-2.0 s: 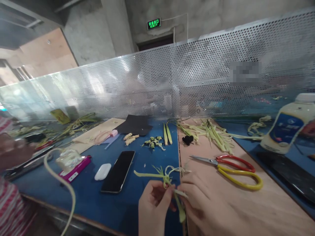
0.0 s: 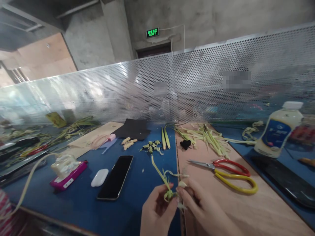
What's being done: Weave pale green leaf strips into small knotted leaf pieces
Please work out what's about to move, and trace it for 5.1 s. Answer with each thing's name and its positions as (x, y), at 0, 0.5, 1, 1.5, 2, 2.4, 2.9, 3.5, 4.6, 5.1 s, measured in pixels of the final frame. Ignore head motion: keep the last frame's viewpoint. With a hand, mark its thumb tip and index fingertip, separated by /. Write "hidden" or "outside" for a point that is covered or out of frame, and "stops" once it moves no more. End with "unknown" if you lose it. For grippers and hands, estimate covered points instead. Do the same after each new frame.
pale green knotted leaf piece with long ends: (170, 194) (167, 193) (177, 205) (181, 198) (176, 194) (179, 192) (175, 197) (178, 198) (179, 202) (181, 203)
left hand: (178, 196)/(173, 187) (176, 192)/(172, 188) (184, 207)/(186, 210) (185, 203)/(186, 199) (179, 196)/(179, 201) (182, 194)/(181, 194) (178, 198)/(176, 193) (176, 195)/(179, 195) (176, 195)/(176, 196) (176, 194)/(174, 204)
right hand: (179, 189)/(178, 197) (187, 207)/(178, 203) (177, 192)/(173, 198) (181, 181)/(183, 159) (183, 192)/(172, 184) (185, 189)/(181, 200) (182, 200)/(189, 218) (182, 200)/(189, 218) (180, 203)/(187, 220) (182, 184)/(174, 188)

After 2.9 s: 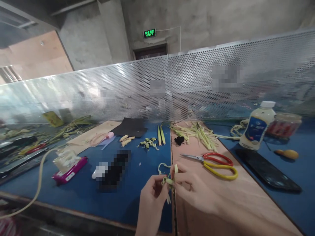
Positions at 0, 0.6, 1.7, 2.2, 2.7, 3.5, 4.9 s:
pale green knotted leaf piece with long ends: (167, 182) (169, 182) (170, 185) (172, 186) (169, 180) (177, 184) (169, 180)
left hand: (169, 182)/(168, 180) (167, 179)/(171, 181) (168, 179)/(168, 181) (168, 179)/(166, 188) (158, 176)/(160, 183) (165, 171)/(168, 173) (154, 174)/(158, 181)
right hand: (173, 182)/(177, 196) (172, 182)/(177, 196) (171, 185)/(176, 198) (173, 170)/(167, 175) (177, 167)/(170, 164) (187, 170)/(176, 163) (177, 177)/(171, 158)

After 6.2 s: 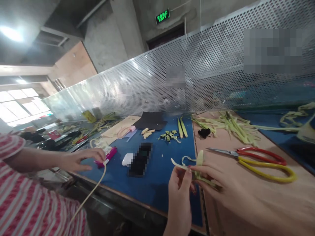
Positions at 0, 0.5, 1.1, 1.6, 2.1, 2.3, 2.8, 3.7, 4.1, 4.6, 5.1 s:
pale green knotted leaf piece with long ends: (195, 174) (195, 174) (194, 173) (194, 172) (191, 170) (190, 170) (192, 169) stops
left hand: (188, 168)/(189, 171) (188, 170)/(188, 172) (188, 168)/(186, 168) (188, 169)/(188, 172) (181, 167)/(185, 176) (181, 165)/(184, 175) (184, 165)/(186, 173) (184, 167)/(187, 174) (186, 169)/(189, 181) (187, 169)/(188, 172) (187, 168)/(189, 172)
right hand: (198, 178)/(187, 168) (198, 180)/(190, 173) (198, 178)/(191, 171) (198, 175)/(190, 168) (199, 174)/(187, 158) (198, 175)/(187, 157) (198, 173)/(186, 155) (205, 172)/(187, 158) (199, 173)/(187, 158) (195, 169)/(186, 161) (196, 175)/(185, 162)

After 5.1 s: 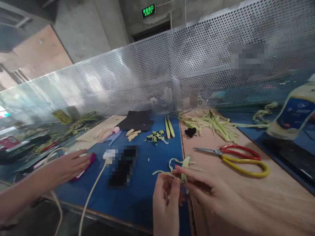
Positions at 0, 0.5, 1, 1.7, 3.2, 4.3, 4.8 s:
pale green knotted leaf piece with long ends: (182, 179) (181, 182) (179, 183) (182, 186) (187, 185) (189, 181) (188, 184)
left hand: (176, 177)/(177, 180) (174, 177)/(177, 183) (169, 177)/(174, 186) (170, 180)/(175, 188) (174, 184)/(179, 191) (186, 185)/(187, 192) (182, 186)/(184, 186)
right hand: (186, 184)/(173, 170) (186, 186)/(172, 168) (185, 187)/(174, 164) (185, 180)/(173, 169) (192, 178)/(180, 173) (200, 175)/(185, 171) (194, 190)/(181, 174)

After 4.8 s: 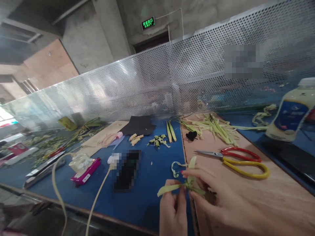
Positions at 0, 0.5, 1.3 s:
right hand: (195, 190)/(183, 175) (189, 189)/(183, 187) (192, 191)/(185, 191)

